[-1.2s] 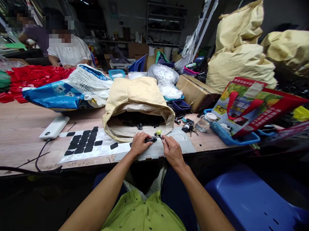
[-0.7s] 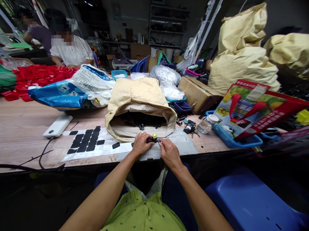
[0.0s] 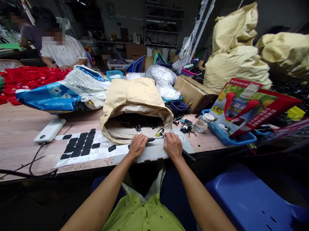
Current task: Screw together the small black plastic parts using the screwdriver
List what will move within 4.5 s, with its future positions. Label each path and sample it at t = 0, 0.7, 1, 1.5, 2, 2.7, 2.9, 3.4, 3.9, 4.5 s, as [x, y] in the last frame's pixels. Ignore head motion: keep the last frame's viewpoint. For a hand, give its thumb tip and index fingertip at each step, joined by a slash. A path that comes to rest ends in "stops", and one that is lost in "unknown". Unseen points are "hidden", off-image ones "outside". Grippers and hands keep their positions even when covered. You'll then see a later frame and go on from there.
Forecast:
small yellow-tipped hammer with black handle: [162, 134] [163, 134] [163, 134] [163, 134] [162, 134] [163, 134] [163, 134] [163, 134] [158, 141] [159, 138]
long black plastic part: [150, 140] [150, 140] [149, 140] [156, 179] hidden hidden hidden hidden hidden hidden
long black plastic part: hidden hidden hidden hidden hidden [143, 136] [149, 143] stops
left hand: [148, 137]/[147, 143] [147, 137]/[146, 144] [147, 137]/[146, 144] [155, 175]/[154, 180] [150, 150]/[150, 153] [144, 137]/[142, 133] [151, 145]/[150, 142] [150, 144]/[150, 142] stops
right hand: [166, 138]/[165, 134] [166, 138]/[165, 135] [166, 138]/[165, 135] [166, 138]/[165, 135] [166, 138]/[165, 135] [165, 138]/[165, 135] [165, 138]/[165, 135] [166, 137]/[165, 134] [162, 146]/[159, 141] [162, 141]/[159, 138]

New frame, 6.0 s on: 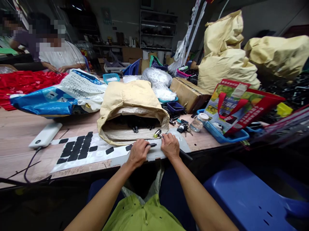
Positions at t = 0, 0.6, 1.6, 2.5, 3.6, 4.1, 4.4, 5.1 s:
long black plastic part: hidden hidden [139, 130] [147, 144] stops
left hand: [150, 146]/[150, 146] [144, 182]/[145, 179] [140, 132]/[138, 132] [148, 145]/[148, 142] [146, 142]/[148, 142] [145, 141]/[146, 143] [145, 140]/[144, 146] [144, 141]/[143, 146]
right hand: [163, 138]/[163, 135] [163, 138]/[163, 136] [163, 139]/[163, 136] [163, 140]/[159, 136] [163, 136]/[162, 134] [162, 137]/[162, 134] [162, 137]/[162, 133] [147, 144]/[151, 144]

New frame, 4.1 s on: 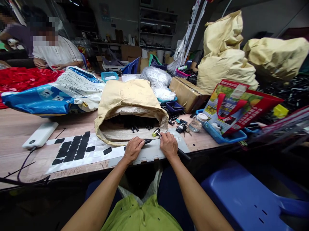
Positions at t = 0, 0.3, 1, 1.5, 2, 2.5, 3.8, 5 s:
small yellow-tipped hammer with black handle: [158, 134] [159, 134] [160, 135] [158, 134] [159, 134] [159, 134] [159, 135] [153, 142]
long black plastic part: [147, 142] [146, 142] [145, 143] [146, 144] [151, 161] [140, 178] hidden hidden
left hand: [144, 141]/[145, 144] [144, 141]/[143, 147] [143, 141]/[142, 147] [145, 144]/[145, 146] [150, 163]/[151, 161] [141, 182]/[142, 181] [144, 147]/[144, 144] [146, 145]/[145, 142]
right hand: [161, 138]/[161, 135] [161, 138]/[160, 134] [146, 144]/[149, 145] [159, 138]/[160, 133] [159, 138]/[160, 136] [159, 138]/[160, 136] [159, 138]/[160, 135] [157, 144]/[153, 139]

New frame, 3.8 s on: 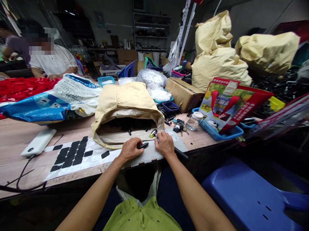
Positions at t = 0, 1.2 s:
small yellow-tipped hammer with black handle: [156, 135] [150, 143]
right hand: [156, 139]/[157, 136] [154, 145]/[150, 140]

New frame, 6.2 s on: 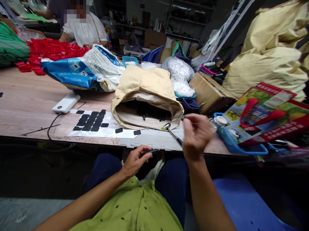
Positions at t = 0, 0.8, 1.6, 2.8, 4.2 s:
long black plastic part: hidden hidden [144, 117] [153, 131] [155, 131]
left hand: [151, 152]/[151, 149] [147, 164]/[146, 163] [145, 119]/[144, 120] [154, 134]/[154, 131] [153, 129]/[153, 132]
right hand: [181, 121]/[180, 118] [169, 130]/[170, 128] [169, 130]/[170, 129] [172, 134]/[170, 131] [172, 132]/[171, 129]

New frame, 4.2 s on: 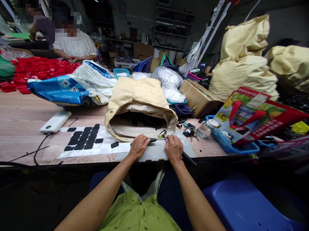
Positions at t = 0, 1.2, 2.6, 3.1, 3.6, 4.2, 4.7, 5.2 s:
small yellow-tipped hammer with black handle: [165, 137] [164, 136] [165, 137] [164, 136] [165, 135] [158, 140] [159, 137] [165, 136]
long black plastic part: [152, 141] [154, 149] hidden hidden hidden hidden hidden hidden
long black plastic part: hidden hidden [132, 120] [152, 141] stops
left hand: [149, 139]/[149, 142] [152, 150]/[153, 150] [133, 121]/[131, 120] [152, 144]/[153, 139] [150, 144]/[151, 141] stops
right hand: [168, 140]/[167, 136] [167, 140]/[167, 137] [167, 140]/[167, 137] [167, 140]/[167, 137] [169, 139]/[167, 136] [161, 144]/[158, 139] [163, 141]/[160, 136] [168, 140]/[167, 136]

